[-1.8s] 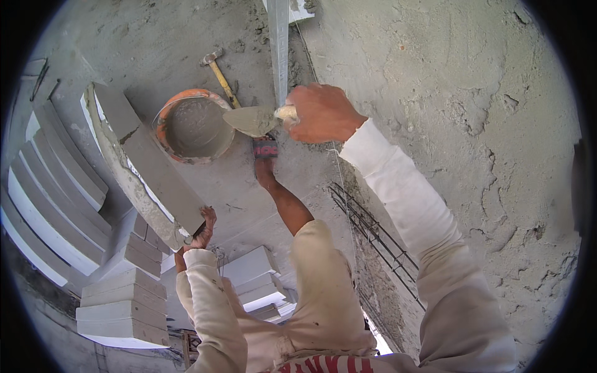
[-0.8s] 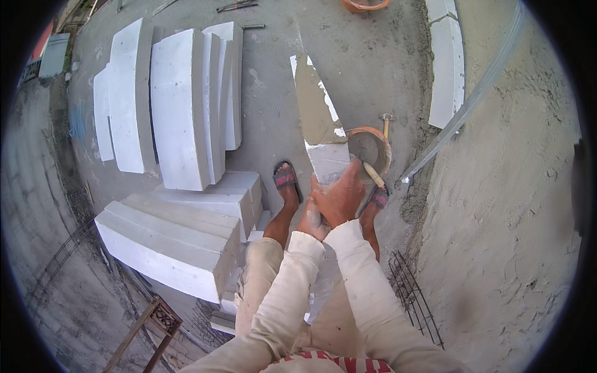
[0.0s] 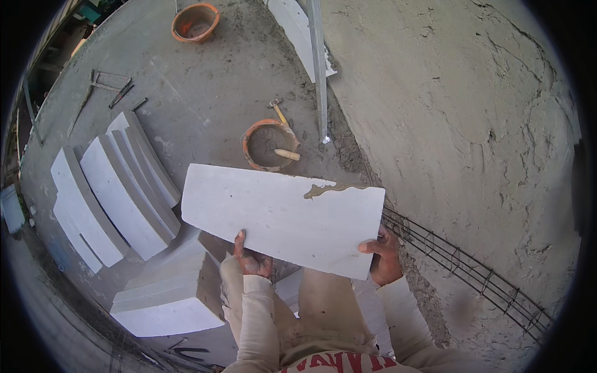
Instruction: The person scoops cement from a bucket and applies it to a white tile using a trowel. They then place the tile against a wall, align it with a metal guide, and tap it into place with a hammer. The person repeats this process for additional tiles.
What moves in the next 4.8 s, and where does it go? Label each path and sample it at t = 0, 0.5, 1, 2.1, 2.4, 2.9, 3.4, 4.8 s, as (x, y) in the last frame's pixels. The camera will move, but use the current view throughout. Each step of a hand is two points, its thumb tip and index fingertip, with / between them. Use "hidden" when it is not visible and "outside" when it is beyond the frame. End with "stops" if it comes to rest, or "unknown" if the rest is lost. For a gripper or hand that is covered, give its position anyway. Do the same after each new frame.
white concrete block: (285, 216) (377, 185) (406, 166) (361, 120) (353, 120) (349, 119) (356, 132) (353, 124)
left hand: (242, 232)/(249, 220) (365, 201)/(345, 199) (400, 197)/(390, 187) (353, 128)/(344, 132) (347, 121)/(338, 125) (349, 119)/(341, 122) (354, 121)/(343, 122) (359, 127)/(334, 120)
right hand: (366, 247)/(359, 222) (380, 248)/(394, 213) (409, 209)/(421, 191) (372, 154)/(382, 145) (360, 146)/(370, 139) (357, 142)/(367, 135) (360, 142)/(371, 131) (374, 147)/(373, 153)

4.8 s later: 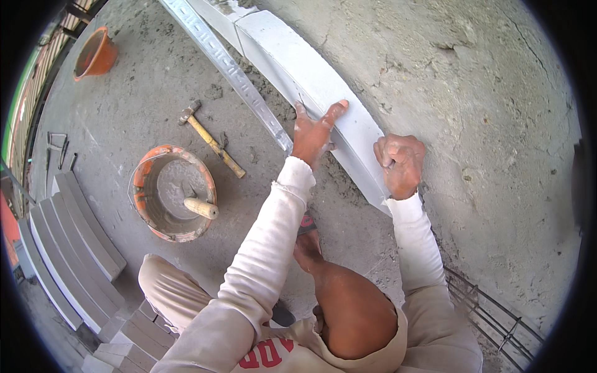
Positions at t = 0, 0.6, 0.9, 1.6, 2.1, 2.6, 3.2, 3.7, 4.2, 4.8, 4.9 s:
white concrete block: (319, 98) (301, 90) (300, 90) (307, 95) (307, 95) (307, 95) (307, 95) (307, 95) (346, 131) (341, 119) (339, 118)
hammer with yellow handle: (212, 142) (212, 142) (212, 142) (212, 142) (212, 125) (260, 102) (302, 35) (437, 200) (364, 239) (365, 235) (369, 240)
left hand: (349, 106)/(299, 109) (339, 121)/(290, 103) (341, 119)/(292, 100) (369, 184)/(355, 166) (315, 212)/(311, 206) (323, 173)/(312, 162) (363, 121)/(311, 107) (350, 121)/(336, 130) (372, 135)/(347, 130) (375, 139)/(319, 134) (374, 137)/(313, 123)
right hand: (396, 149)/(396, 165) (258, 8)/(271, 24) (256, 7)/(269, 24) (243, 164)/(250, 153) (237, 155)/(245, 145) (306, 157)/(300, 152) (328, 60)/(337, 74) (437, 237)/(428, 243) (370, 258)/(379, 255) (373, 256)/(380, 254) (374, 264)/(381, 262)

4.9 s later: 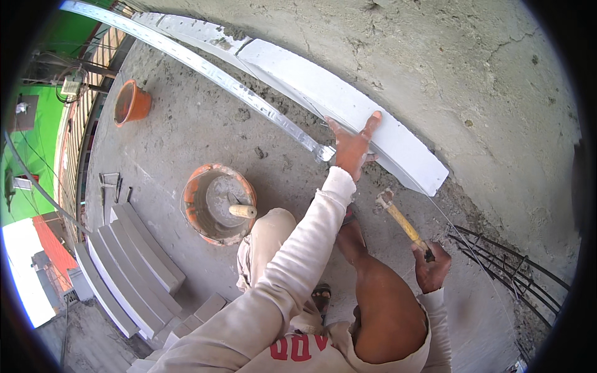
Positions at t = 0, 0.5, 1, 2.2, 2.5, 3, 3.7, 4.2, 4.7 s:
white concrete block: (343, 110) (334, 102) (338, 99) (336, 101) (337, 100) (317, 96) (349, 111) stops
hammer with yellow handle: (404, 222) (304, 133) (254, 171) (253, 116) (238, 130) (290, 72) (461, 195) (454, 209) (467, 219)
right hand: (416, 248)/(423, 245) (340, 146)/(352, 138) (292, 179)/(307, 173) (256, 142)/(263, 131) (247, 152)/(259, 144) (341, 104)/(347, 101) (463, 234)/(455, 248) (457, 245)/(451, 258) (457, 253)/(447, 261)

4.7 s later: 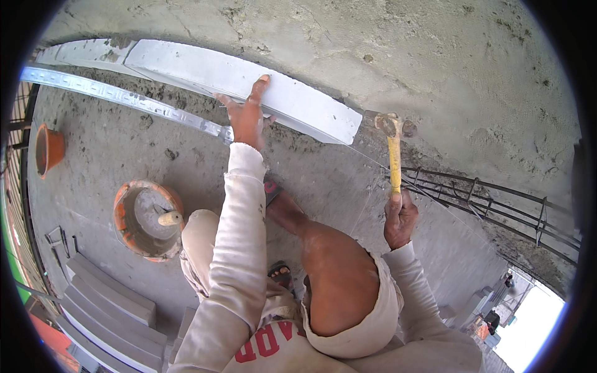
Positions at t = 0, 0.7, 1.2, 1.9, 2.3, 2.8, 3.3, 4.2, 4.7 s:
white concrete block: (244, 86) (243, 87) (243, 87) (232, 89) (222, 84) (219, 79) (208, 80) (238, 85) (238, 85)
hammer with yellow handle: (395, 159) (376, 164) (373, 159) (367, 153) (364, 149) (271, 79) (171, 49) (189, 117) (150, 138)
left hand: (269, 81)/(220, 101) (267, 83)/(218, 101) (267, 84)/(219, 101) (264, 82)/(219, 103) (234, 91)/(235, 104) (249, 83)/(204, 98) (254, 82)/(205, 95) (151, 147)/(154, 142) (86, 81)/(100, 78)
right hand: (395, 194)/(389, 204) (382, 195)/(381, 207) (384, 193)/(382, 203) (376, 187)/(377, 199) (375, 184)/(375, 201) (305, 112)/(310, 125) (200, 57)/(219, 64) (236, 142)/(245, 141) (170, 152)/(177, 147)

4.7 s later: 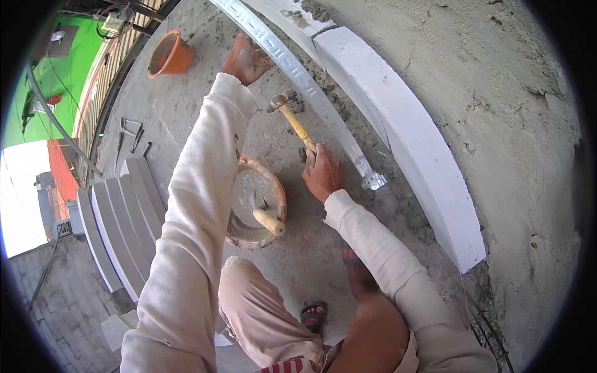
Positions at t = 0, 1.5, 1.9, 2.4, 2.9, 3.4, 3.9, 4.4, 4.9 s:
hammer with yellow handle: (297, 126) (302, 111) (303, 114) (305, 117) (301, 112) (297, 107) (250, 64) (245, 23) (240, 17)
left hand: (257, 23)/(274, 30) (300, 11)/(304, 17) (302, 10)/(303, 16) (276, 19)/(280, 27) (292, 20)/(269, 16) (303, 18)/(270, 15) (301, 11)/(283, 12) (297, 10)/(260, 3) (298, 9)/(262, 2)
right hand: (310, 155)/(317, 154) (310, 148)/(320, 129) (312, 141)/(322, 131) (314, 145)/(323, 138) (289, 132)/(298, 119) (293, 121)/(302, 111) (257, 82)/(265, 79) (246, 33)/(255, 34) (242, 28)/(250, 30)

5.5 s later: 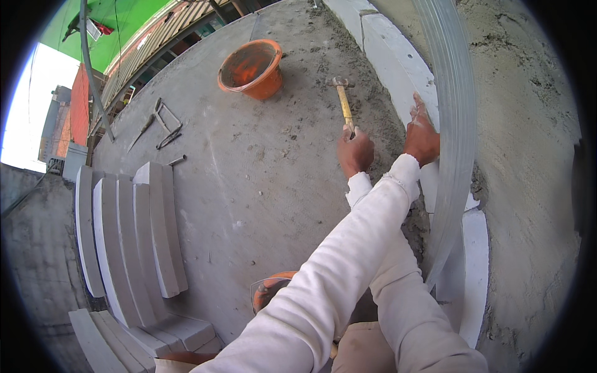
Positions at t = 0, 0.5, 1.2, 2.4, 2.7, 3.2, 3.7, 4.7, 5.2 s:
trowel with wooden handle: (331, 343) (331, 343) (331, 343) (331, 343) (307, 344) (311, 335) (350, 351) (491, 260) (503, 289)
hammer with yellow handle: (345, 106) (309, 174) (358, 306) (375, 307) (379, 321) stops
orange bucket of cement: (285, 300) (285, 300) (285, 300) (285, 300) (293, 303) (305, 297) (288, 289) (280, 284) (278, 288)
left hand: (452, 134)/(407, 93) (420, 117)/(407, 119) (352, 136)/(327, 161) (246, 271)/(224, 274) (246, 277)/(246, 275) (257, 261)/(264, 268) (242, 248)/(251, 255) (233, 249)/(242, 259) (230, 252)/(241, 264)
right hand: (347, 129)/(351, 136) (317, 231)/(327, 228) (369, 328)/(367, 322) (382, 323)/(383, 322) (316, 348)/(325, 340) (339, 354)/(338, 344) (372, 366)/(381, 360) (479, 282)/(485, 274) (478, 314)/(484, 295)

